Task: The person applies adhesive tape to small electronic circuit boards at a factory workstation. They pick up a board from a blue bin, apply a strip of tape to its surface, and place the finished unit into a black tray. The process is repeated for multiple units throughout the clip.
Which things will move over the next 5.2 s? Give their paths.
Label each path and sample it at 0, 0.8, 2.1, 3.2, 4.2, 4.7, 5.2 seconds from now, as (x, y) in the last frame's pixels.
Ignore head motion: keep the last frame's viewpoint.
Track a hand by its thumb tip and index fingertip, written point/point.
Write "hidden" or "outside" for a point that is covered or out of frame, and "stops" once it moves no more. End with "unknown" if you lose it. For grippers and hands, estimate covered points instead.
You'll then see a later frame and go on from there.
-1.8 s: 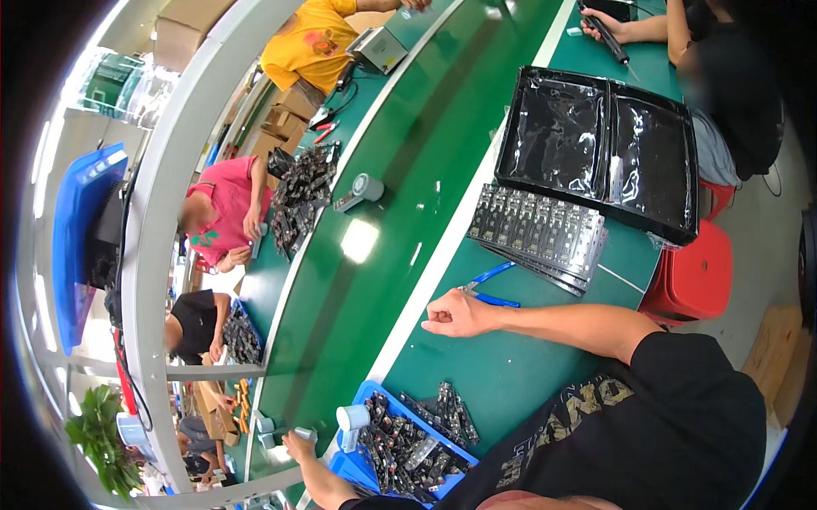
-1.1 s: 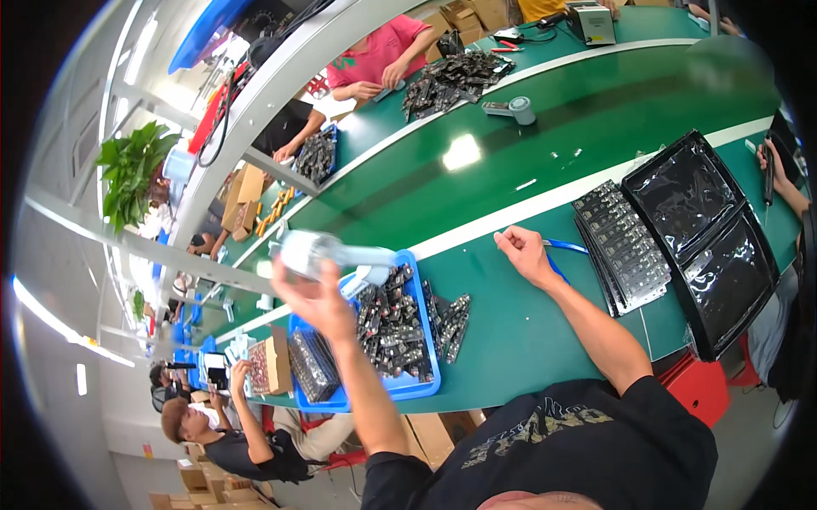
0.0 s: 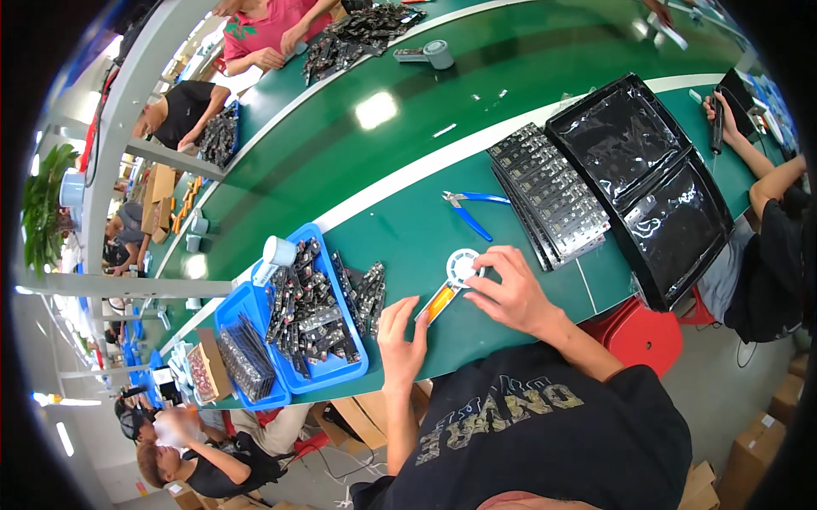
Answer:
left hand: (423, 314)/(415, 298) (446, 314)/(445, 299) (440, 293)/(438, 285) (450, 305)/(442, 294) (448, 308)/(439, 293) stops
right hand: (473, 298)/(471, 281) (471, 304)/(464, 288) (474, 302)/(468, 296) (466, 306)/(458, 294) (460, 308)/(452, 292) stops

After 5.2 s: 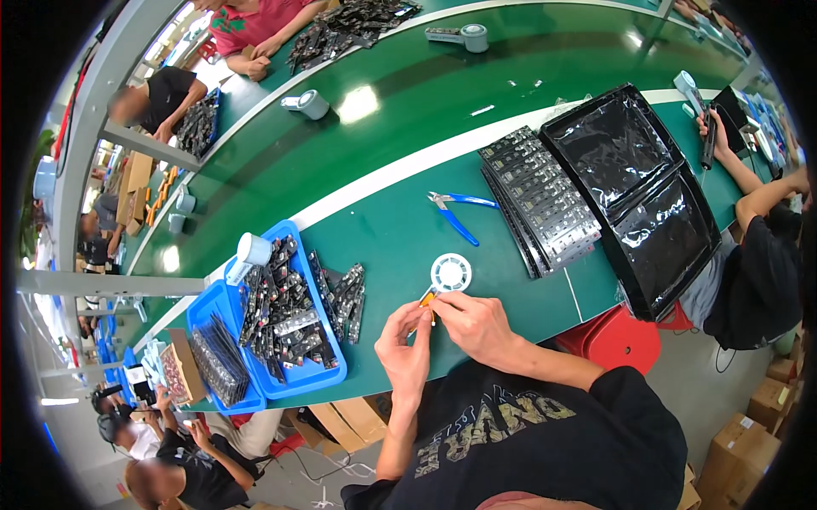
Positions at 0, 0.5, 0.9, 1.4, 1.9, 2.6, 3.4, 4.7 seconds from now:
light blue handheld fan housing with orange battery: (442, 284) (442, 286) (442, 285) (446, 282) (442, 286) (455, 307) (457, 302) (449, 302)
small black circuit board: hidden hidden hidden hidden hidden (395, 306) (415, 341) (395, 344)
left hand: (427, 314)/(416, 299) (425, 312)/(424, 301) (419, 312)/(415, 305) (421, 311)/(413, 295) (362, 274)/(355, 256) (376, 315)/(372, 314) (420, 337)/(415, 327) (401, 336)/(396, 321)
right hand: (441, 314)/(433, 301) (444, 327)/(434, 311) (444, 301)/(444, 295) (433, 309)/(425, 296) (436, 306)/(428, 299) (458, 324)/(459, 318) (458, 309)/(466, 304) (446, 328)/(442, 313)

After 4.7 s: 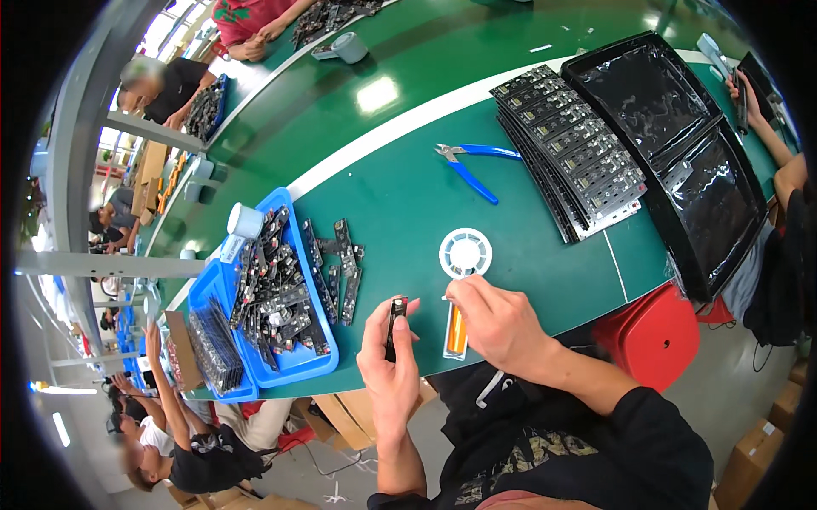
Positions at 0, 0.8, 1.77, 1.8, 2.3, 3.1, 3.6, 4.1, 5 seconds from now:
small black circuit board: (394, 326) (417, 325) (418, 330) (417, 330) (410, 333) (422, 332) (426, 331) stops
left hand: (402, 317)/(397, 299) (422, 318)/(412, 296) (436, 316)/(416, 301) (435, 315)/(415, 301) (426, 315)/(405, 303) (427, 318)/(424, 298) (432, 317)/(427, 296) (434, 316)/(430, 295) (437, 318)/(434, 298)
right hand: (457, 308)/(452, 287) (459, 317)/(457, 294) (458, 319)/(453, 298) (458, 320)/(453, 299) (448, 321)/(443, 305) (457, 319)/(455, 301) stops

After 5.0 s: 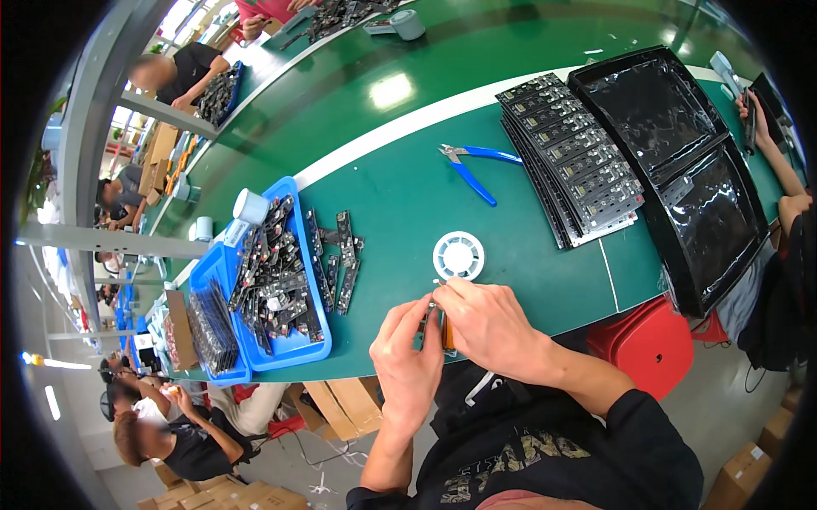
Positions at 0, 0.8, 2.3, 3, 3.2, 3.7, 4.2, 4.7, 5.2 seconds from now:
small black circuit board: (424, 325) (418, 321) (414, 319) (418, 325) (418, 323) (416, 321) (415, 320) (413, 318) (411, 307)
left hand: (430, 314)/(428, 294) (428, 309)/(425, 292) (425, 301)/(419, 286) (427, 304)/(423, 288) (429, 305)/(418, 276) (434, 306)/(427, 292) (434, 306)/(422, 322) (422, 296)/(403, 306) (428, 300)/(405, 283)
right hand: (451, 317)/(445, 302) (456, 303)/(458, 297) (443, 302)/(445, 295) (447, 305)/(442, 294) (448, 304)/(443, 290) (456, 307)/(454, 297) (451, 308)/(448, 300) (478, 295)/(459, 261) (462, 312)/(462, 277)

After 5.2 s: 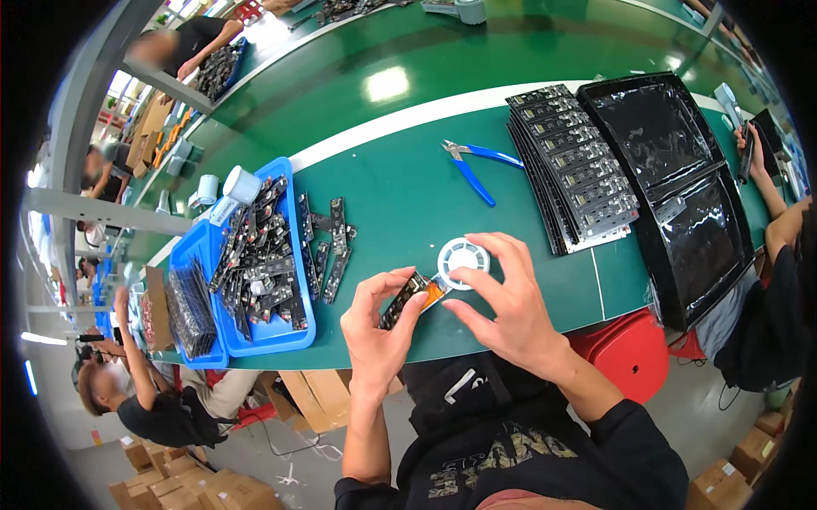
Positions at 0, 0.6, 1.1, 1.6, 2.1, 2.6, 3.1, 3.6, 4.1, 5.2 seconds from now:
small black circuit board: (402, 301) (403, 307) (403, 310) (412, 309) (412, 305) (410, 304) (421, 306) (421, 305) (430, 301) (399, 288)
left hand: (420, 294)/(398, 276) (418, 305)/(407, 286) (417, 307)/(404, 285) (424, 308)/(415, 287) (425, 299)/(413, 280) (424, 302)/(410, 280) (437, 302)/(424, 280) (437, 299)/(416, 284) (423, 326)/(416, 301) (397, 278)/(402, 269)
right hand: (454, 309)/(457, 274) (440, 296)/(444, 283) (442, 291)/(446, 285) (459, 312)/(451, 285) (459, 323)/(448, 293) (442, 327)/(442, 288) (476, 303)/(475, 293) (468, 315)/(456, 288) (478, 306)/(465, 288) (468, 298)/(457, 274)

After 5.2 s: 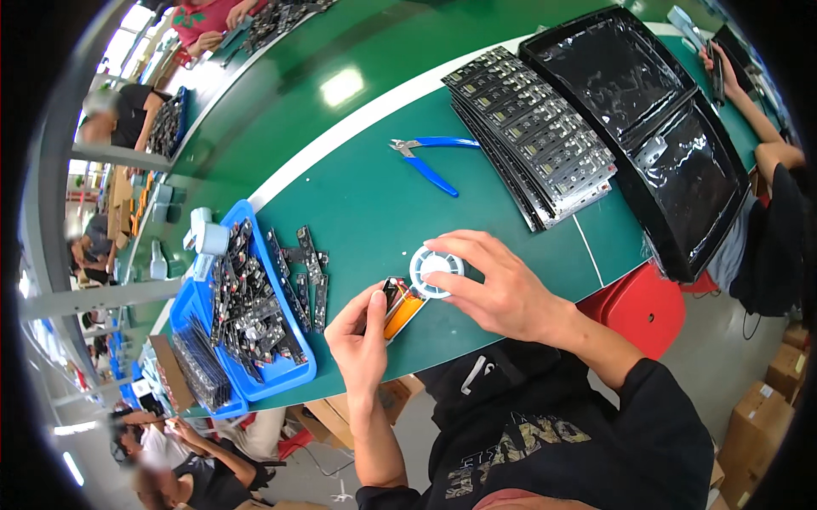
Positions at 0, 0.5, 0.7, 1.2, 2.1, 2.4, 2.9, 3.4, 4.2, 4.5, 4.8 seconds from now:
light blue handheld fan housing with orange battery: (425, 284) (427, 281) (427, 285) (424, 284) (427, 288) (427, 286) (426, 286) (406, 308) (355, 53) (320, 67) (320, 67)
small black circuit board: (382, 302) (391, 312) (393, 309) (399, 305) (407, 302) (411, 301) (417, 295) hidden hidden (313, 66) (313, 66)
light blue handheld fan with lettered handle: (209, 246) (209, 246) (209, 246) (209, 246) (209, 246) (209, 246) (209, 246) (209, 246) (209, 246) (200, 238) (193, 245)
left hand: (378, 294)/(381, 282) (396, 317)/(387, 297) (401, 313)/(390, 296) (403, 318)/(395, 302) (408, 317)/(400, 300) (411, 314)/(403, 298) (421, 313)/(411, 295) (451, 320)/(405, 289) (397, 310)/(388, 310) stops
right hand: (452, 297)/(433, 278) (452, 298)/(435, 280) (446, 307)/(433, 279) (424, 297)/(415, 260) (432, 326)/(428, 300) (451, 323)/(442, 305) (458, 311)/(444, 296) (448, 293)/(428, 288) (380, 42)/(381, 31) (227, 229)/(217, 189) (224, 224)/(216, 204)

